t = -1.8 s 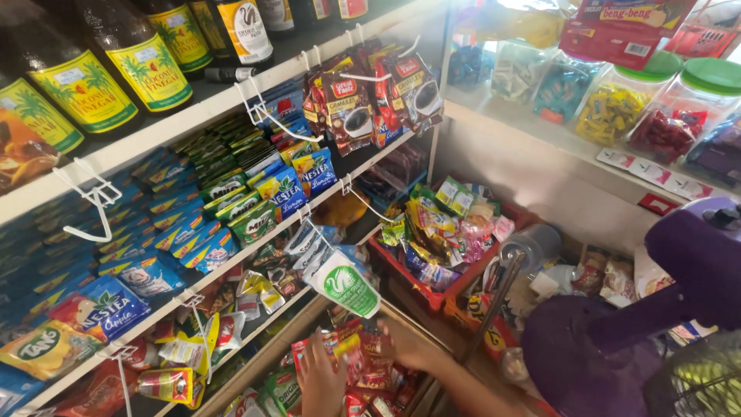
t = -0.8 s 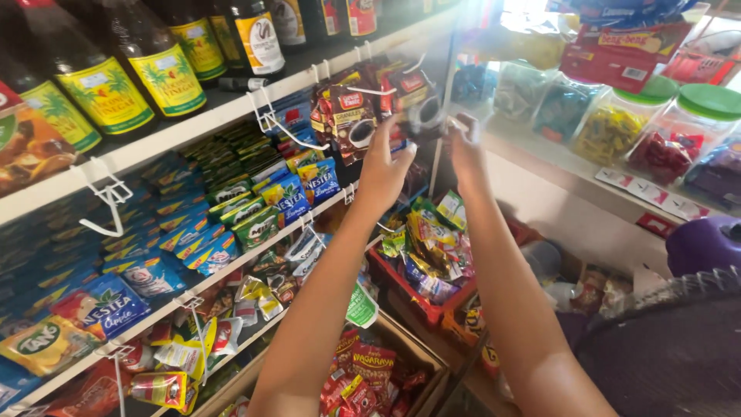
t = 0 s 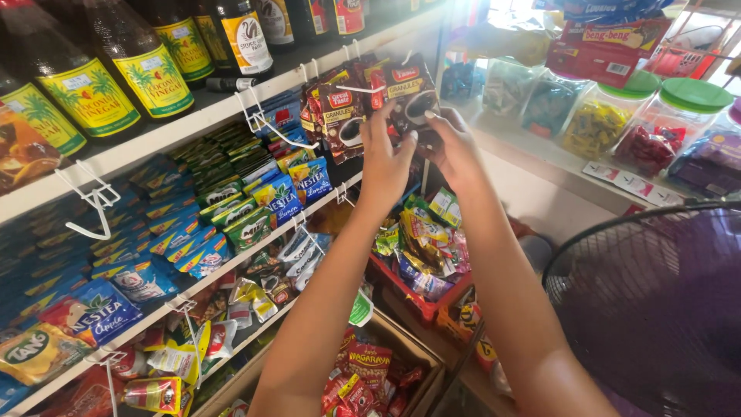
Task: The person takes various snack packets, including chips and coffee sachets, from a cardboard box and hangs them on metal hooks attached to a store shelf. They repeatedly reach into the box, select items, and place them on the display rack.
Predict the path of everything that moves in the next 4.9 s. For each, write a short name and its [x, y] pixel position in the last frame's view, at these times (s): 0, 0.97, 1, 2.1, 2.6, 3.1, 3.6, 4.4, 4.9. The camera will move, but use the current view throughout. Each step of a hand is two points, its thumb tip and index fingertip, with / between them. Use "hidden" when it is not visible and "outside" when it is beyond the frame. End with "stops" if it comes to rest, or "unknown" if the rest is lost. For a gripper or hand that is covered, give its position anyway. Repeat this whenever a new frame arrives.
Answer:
brown Great Taste coffee sachets: [410, 102] [374, 219] [371, 230] hidden hidden hidden hidden hidden hidden
brown Great Taste coffee sachets: [342, 120] [342, 120] [342, 120] [342, 120] [344, 121] [345, 120] [359, 124] [381, 131] [364, 198]
left hand: [412, 137]/[390, 101] [364, 257]/[356, 231] [361, 266]/[353, 242] [348, 248]/[335, 217] [354, 177]/[326, 146] [347, 154]/[325, 135] [355, 159]/[333, 144] [379, 168]/[357, 150] [374, 248]/[354, 210]
right hand: [431, 115]/[429, 111] [381, 244]/[372, 233] [376, 254]/[366, 244] [393, 223]/[387, 209] [377, 162]/[376, 144] [375, 147]/[369, 147] [384, 152]/[377, 153] [416, 160]/[407, 159] [399, 228]/[392, 217]

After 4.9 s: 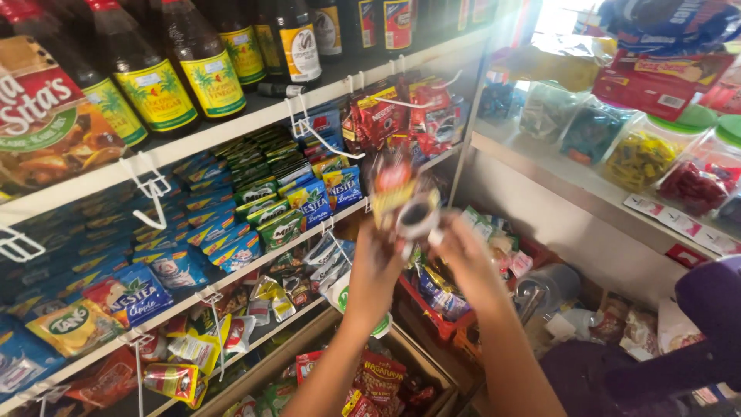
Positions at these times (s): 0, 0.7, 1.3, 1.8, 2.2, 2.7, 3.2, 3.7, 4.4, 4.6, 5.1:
brown Great Taste coffee sachets: [405, 203] [356, 386] hidden hidden hidden hidden hidden hidden hidden hidden hidden
red Great Taste coffee sachets: [435, 116] [435, 116] [435, 116] [433, 116] [447, 110] [466, 97] [408, 201] [365, 321] hidden hidden hidden
left hand: [404, 252]/[388, 215] [363, 394]/[345, 360] [418, 220]/[409, 180] [436, 161]/[408, 124] [444, 161]/[421, 119] [456, 159]/[432, 104] [399, 230]/[382, 212] [361, 336]/[349, 332] [380, 255]/[371, 232] [384, 188]/[366, 155] [380, 154]/[355, 129]
right hand: [430, 236]/[424, 225] [381, 395]/[377, 384] [466, 160]/[473, 144] [451, 134]/[450, 121] [465, 131]/[467, 120] [484, 121]/[486, 104] [433, 223]/[428, 203] [383, 333]/[379, 328] [403, 222]/[398, 212] [409, 151]/[413, 126] [396, 135]/[408, 118]

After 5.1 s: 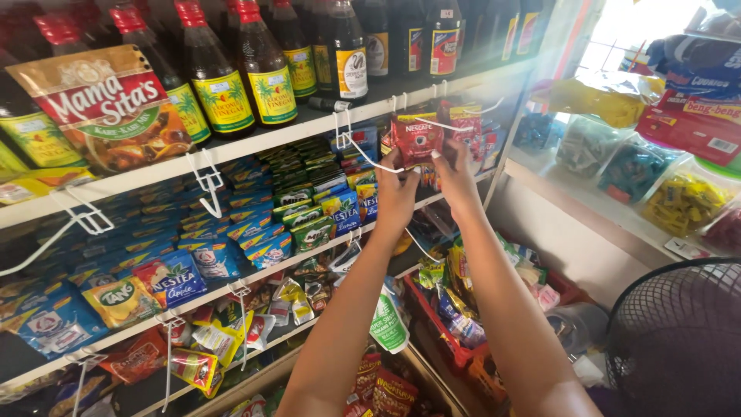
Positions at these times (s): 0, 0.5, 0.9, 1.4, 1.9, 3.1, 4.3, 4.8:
red and yellow Nescafe sachets: [418, 139] [436, 143] [459, 144] [434, 208] [356, 364] hidden hidden hidden
red and yellow Nescafe sachets: [465, 124] [465, 124] [465, 124] [465, 124] [465, 124] [452, 134] [489, 138] [436, 223]
left hand: [417, 173]/[395, 148] [426, 170]/[413, 153] [463, 183]/[445, 176] [424, 246]/[412, 211] [361, 369]/[353, 365] [448, 175]/[440, 150] [477, 152]/[469, 143] [431, 235]/[425, 221]
right hand: [434, 157]/[447, 142] [450, 160]/[455, 152] [474, 180]/[485, 170] [460, 240]/[468, 213] [382, 368]/[378, 366] [476, 155]/[485, 142] [501, 153]/[495, 140] [461, 226]/[458, 211]

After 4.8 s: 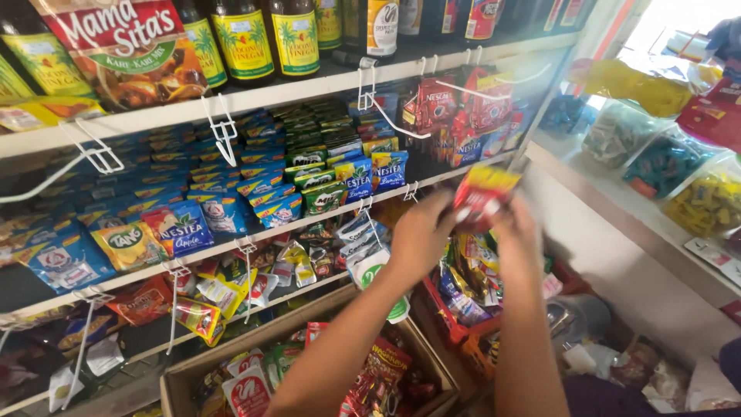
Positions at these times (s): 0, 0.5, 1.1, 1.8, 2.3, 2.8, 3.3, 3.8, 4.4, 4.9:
red and yellow Nescafe sachets: [482, 197] [383, 303] hidden hidden hidden hidden hidden hidden hidden hidden
red and yellow Nescafe sachets: [489, 101] [489, 101] [489, 101] [503, 107] [517, 113] [550, 113] [567, 132] [410, 307] hidden hidden
left hand: [459, 213]/[454, 198] [374, 305]/[369, 305] [379, 324]/[368, 304] [485, 137]/[469, 124] [506, 126]/[491, 116] [531, 126]/[516, 110] [538, 153]/[522, 151] [395, 322]/[391, 309] [392, 309]/[383, 282] [476, 145]/[463, 116]
right hand: [488, 207]/[486, 191] [392, 296]/[392, 297] [422, 312]/[416, 319] [513, 128]/[514, 122] [532, 133]/[522, 131] [563, 130]/[551, 125] [575, 152]/[566, 140] [422, 326]/[419, 312] [441, 281]/[438, 280] [502, 137]/[509, 124]

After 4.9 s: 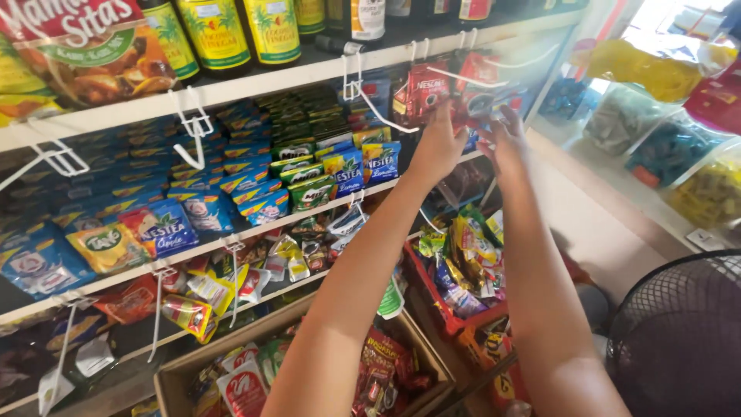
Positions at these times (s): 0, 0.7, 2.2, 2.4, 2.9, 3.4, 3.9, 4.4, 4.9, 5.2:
red Great Taste coffee sachets: [477, 90] [494, 98] [496, 201] [432, 264] [368, 356] hidden hidden hidden hidden hidden
red Nescafe sachets: [426, 90] [426, 90] [426, 90] [426, 90] [426, 90] [426, 90] [434, 94] [451, 96] [517, 103] [552, 113]
left hand: [466, 129]/[452, 98] [493, 116]/[489, 99] [481, 215]/[465, 202] [428, 271]/[417, 260] [367, 342]/[353, 322] [422, 197]/[418, 174] [437, 134]/[412, 97] [444, 121]/[427, 107] [510, 134]/[487, 115] [524, 146]/[508, 119]
right hand: [494, 120]/[502, 106] [514, 117]/[502, 112] [518, 203]/[510, 200] [457, 259]/[446, 255] [395, 347]/[395, 346] [472, 167]/[466, 161] [444, 109]/[456, 84] [466, 113]/[463, 108] [534, 117]/[532, 105] [561, 129]/[560, 115]

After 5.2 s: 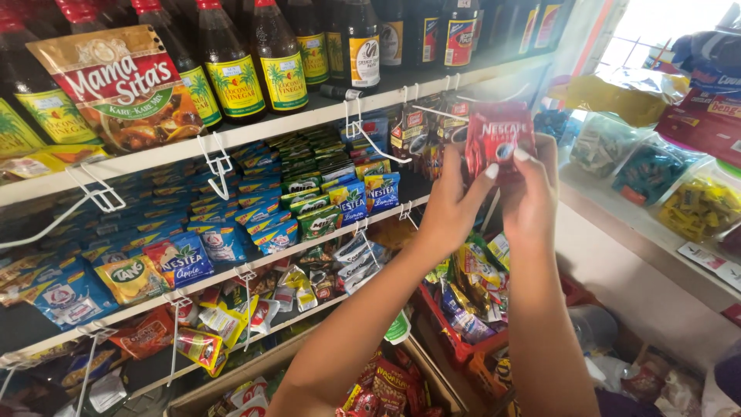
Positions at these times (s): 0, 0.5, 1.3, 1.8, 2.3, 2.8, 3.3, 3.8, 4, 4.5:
red Nescafe sachets: [500, 141] [401, 274] hidden hidden hidden hidden hidden hidden hidden hidden
dark brown coffee sachet bunch: [409, 134] [409, 134] [409, 134] [409, 134] [420, 137] [458, 136] [486, 187] [367, 366] hidden hidden
left hand: [492, 169]/[478, 148] [391, 290]/[383, 278] [384, 303]/[385, 290] [408, 162]/[381, 137] [419, 145]/[401, 135] [472, 156]/[438, 123] [487, 213]/[454, 167] [367, 371]/[355, 352] [365, 367]/[345, 338] [437, 179]/[435, 162]
right hand: [523, 154]/[522, 143] [413, 284]/[416, 272] [399, 299]/[393, 292] [431, 148]/[437, 126] [435, 140]/[440, 134] [481, 147]/[479, 143] [509, 195]/[508, 187] [382, 370]/[386, 358] [379, 371]/[380, 363] [480, 151]/[486, 137]

